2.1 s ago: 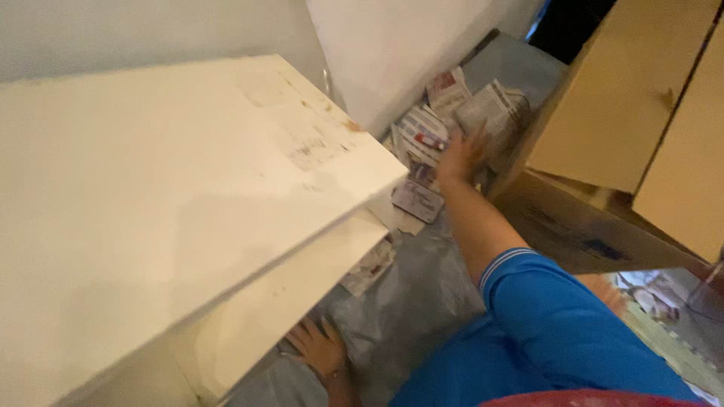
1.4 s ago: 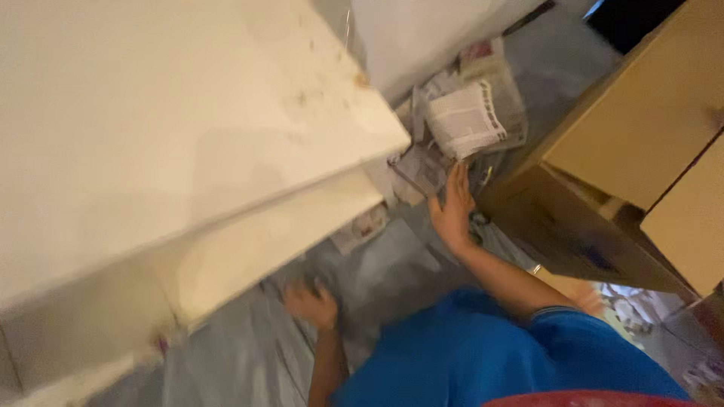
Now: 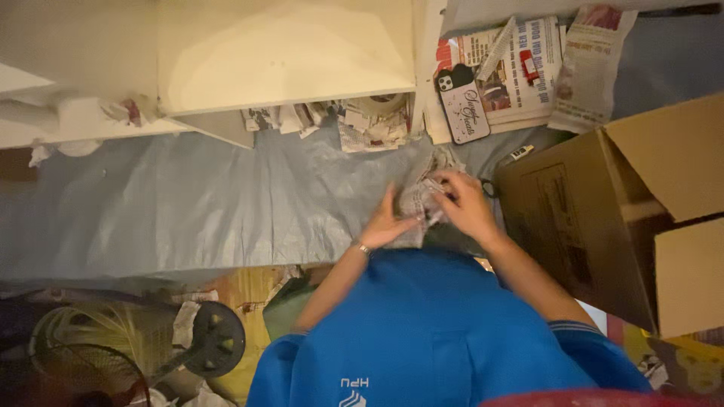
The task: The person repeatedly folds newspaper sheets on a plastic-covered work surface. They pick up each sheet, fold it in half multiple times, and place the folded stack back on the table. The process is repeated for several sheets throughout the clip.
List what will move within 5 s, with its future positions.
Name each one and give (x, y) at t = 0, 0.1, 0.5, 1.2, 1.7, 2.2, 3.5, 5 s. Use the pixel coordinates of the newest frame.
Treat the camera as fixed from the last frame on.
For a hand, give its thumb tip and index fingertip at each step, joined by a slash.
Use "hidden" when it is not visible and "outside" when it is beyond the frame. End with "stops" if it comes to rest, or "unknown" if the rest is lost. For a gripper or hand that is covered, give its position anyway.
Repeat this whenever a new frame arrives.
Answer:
printed newspaper sheet: (424, 198) (430, 200) (416, 203) (407, 188) (406, 194) (417, 193) (403, 189) (301, 146)
left hand: (417, 217)/(392, 181) (416, 210)/(402, 179) (399, 200)/(402, 194) (354, 192)/(355, 189) (360, 198)/(366, 176) (397, 208)/(391, 181) (410, 232)/(402, 199) (305, 189)/(295, 159)
right hand: (434, 196)/(435, 175) (426, 202)/(425, 175) (410, 226)/(410, 191) (458, 211)/(460, 196) (447, 210)/(440, 190) (477, 189)/(468, 176) (404, 244)/(398, 205) (447, 203)/(488, 171)

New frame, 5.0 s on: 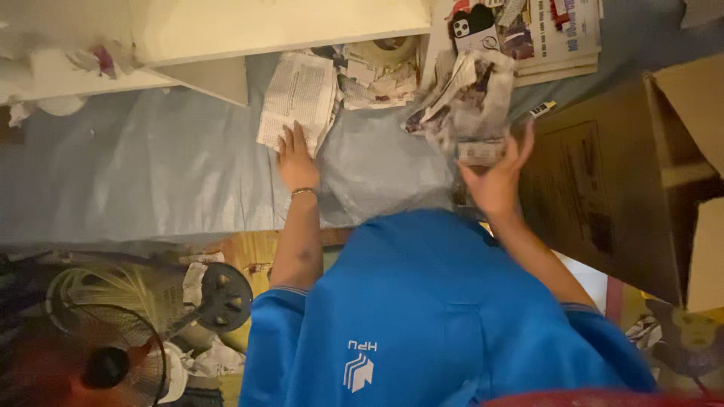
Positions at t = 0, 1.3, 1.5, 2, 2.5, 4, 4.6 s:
printed newspaper sheet: (300, 102) (379, 78) (380, 64) (342, 142) (201, 172) (190, 207) (201, 186)
black fan with orange blades: (96, 360) (96, 360) (96, 360) (96, 360) (88, 379) (93, 376) (66, 377)
left hand: (306, 150)/(294, 117) (361, 184)/(355, 174) (299, 220)/(297, 217) (302, 173)/(269, 164) (115, 281)/(93, 288) (41, 388)/(41, 397) (28, 379)/(18, 393)
right hand: (459, 164)/(506, 128) (390, 111)/(391, 108) (380, 124)/(390, 125) (355, 175)/(365, 168) (232, 206)/(243, 196) (206, 211)/(216, 204) (218, 195)/(234, 190)

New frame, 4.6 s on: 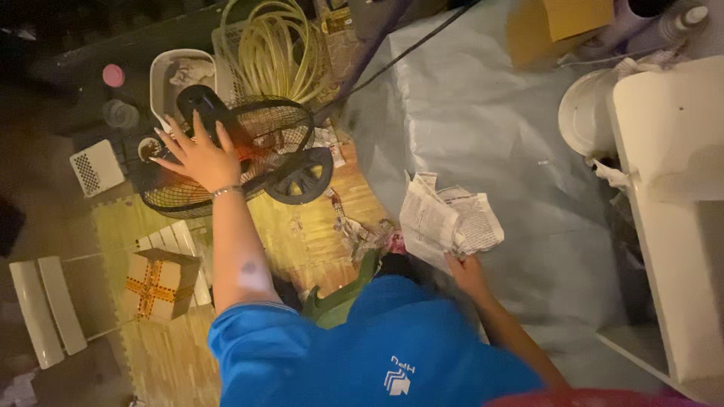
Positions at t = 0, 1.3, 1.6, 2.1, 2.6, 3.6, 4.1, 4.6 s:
printed newspaper sheet: (448, 224) outside outside outside outside outside (506, 392) outside
black fan with orange blades: (226, 153) (287, 166) stops
left hand: (219, 123)/(198, 111) outside outside (500, 406)/(528, 388) (517, 386)/(515, 364) (493, 398)/(486, 386) (492, 388)/(478, 375) (522, 398)/(507, 383)
right hand: (446, 253)/(450, 261) outside outside outside outside outside outside outside

